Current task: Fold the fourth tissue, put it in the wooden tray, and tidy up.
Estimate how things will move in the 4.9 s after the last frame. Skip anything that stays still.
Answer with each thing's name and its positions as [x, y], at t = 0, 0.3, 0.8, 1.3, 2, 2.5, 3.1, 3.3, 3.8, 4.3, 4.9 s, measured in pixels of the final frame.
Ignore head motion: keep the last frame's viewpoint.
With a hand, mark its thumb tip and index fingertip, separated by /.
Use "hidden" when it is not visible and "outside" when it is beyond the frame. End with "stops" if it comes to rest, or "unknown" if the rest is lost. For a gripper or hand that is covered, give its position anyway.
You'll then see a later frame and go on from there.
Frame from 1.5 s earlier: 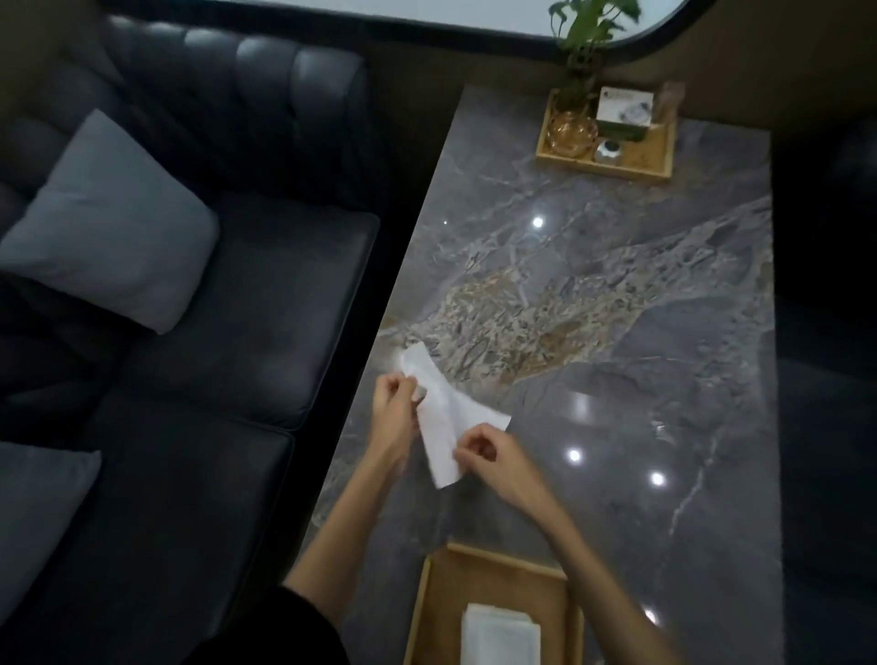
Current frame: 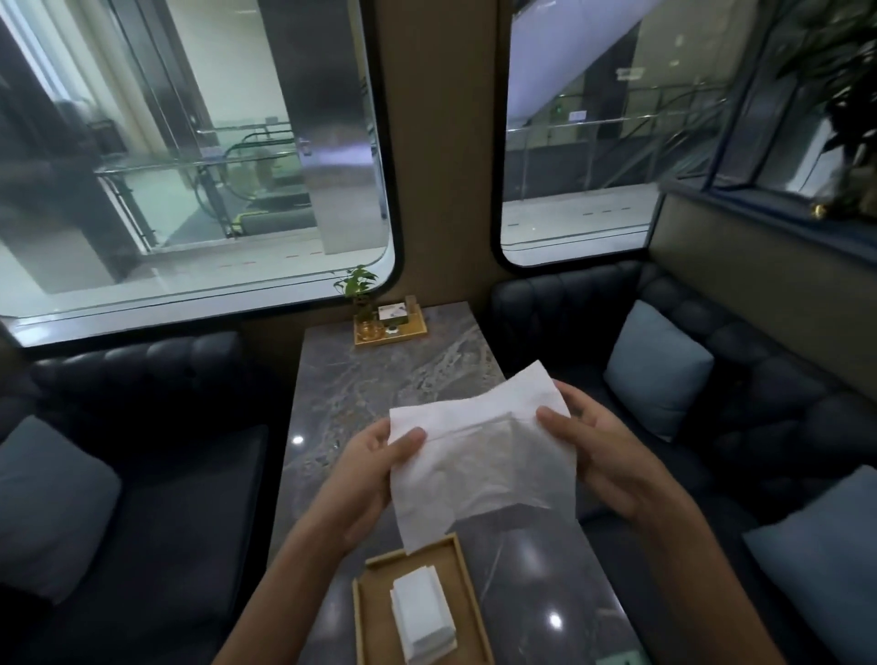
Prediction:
white paper tissue: [482, 455] [505, 464] [489, 428] [432, 413] [442, 435] [424, 431] [444, 440] [443, 436] [416, 443] [415, 442] [376, 451]
left hand: [425, 435]/[433, 420] [438, 465]/[424, 413] [377, 417]/[401, 414] [320, 388]/[341, 378] [420, 414]/[430, 420] [378, 402]/[401, 399] [372, 408]/[396, 394] [373, 397]/[398, 390] [367, 407]/[372, 381] [360, 429]/[373, 412] [322, 445]/[330, 426]
right hand: [536, 413]/[529, 383] [562, 443]/[552, 393] [562, 385]/[589, 411] [522, 370]/[507, 371] [440, 355]/[419, 321] [456, 401]/[445, 398] [480, 381]/[463, 389] [480, 381]/[463, 390] [445, 417]/[431, 396] [430, 412]/[412, 403] [424, 412]/[387, 403]

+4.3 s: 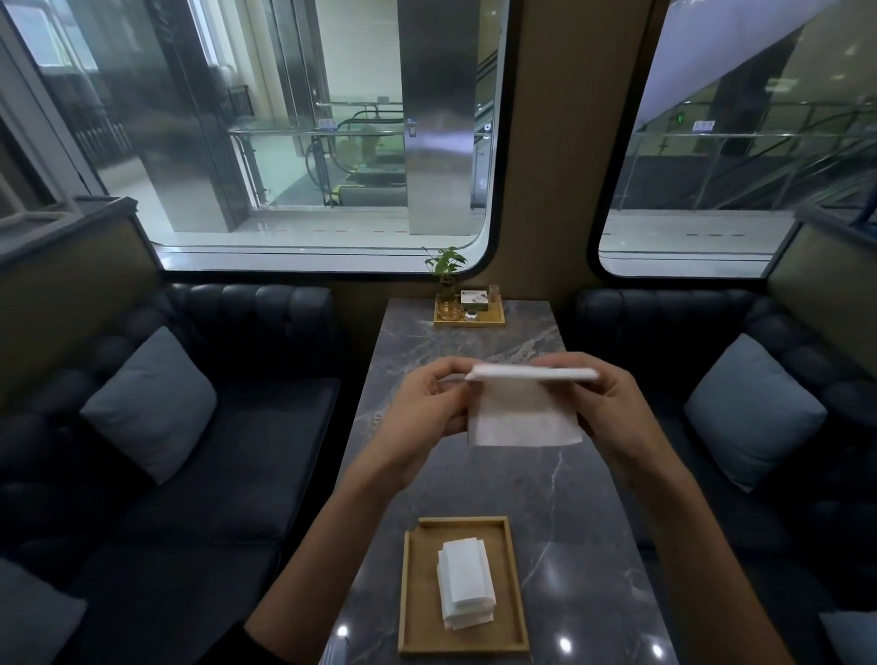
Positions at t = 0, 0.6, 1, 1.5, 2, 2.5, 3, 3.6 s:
white paper tissue: [528, 403] [485, 405] [430, 464] [455, 544] [467, 578] stops
left hand: [480, 379]/[491, 368] [440, 387]/[447, 374] [397, 443]/[406, 438] [440, 536]/[446, 539] [456, 586]/[454, 587] [450, 566]/[450, 577] [461, 565]/[446, 562] [434, 567]/[433, 576]
right hand: [546, 380]/[533, 367] [535, 380]/[503, 364] [452, 435]/[454, 395] [472, 542]/[471, 527] [484, 586]/[487, 581] [487, 572]/[486, 563] [492, 549]/[485, 566] [495, 563]/[490, 573]

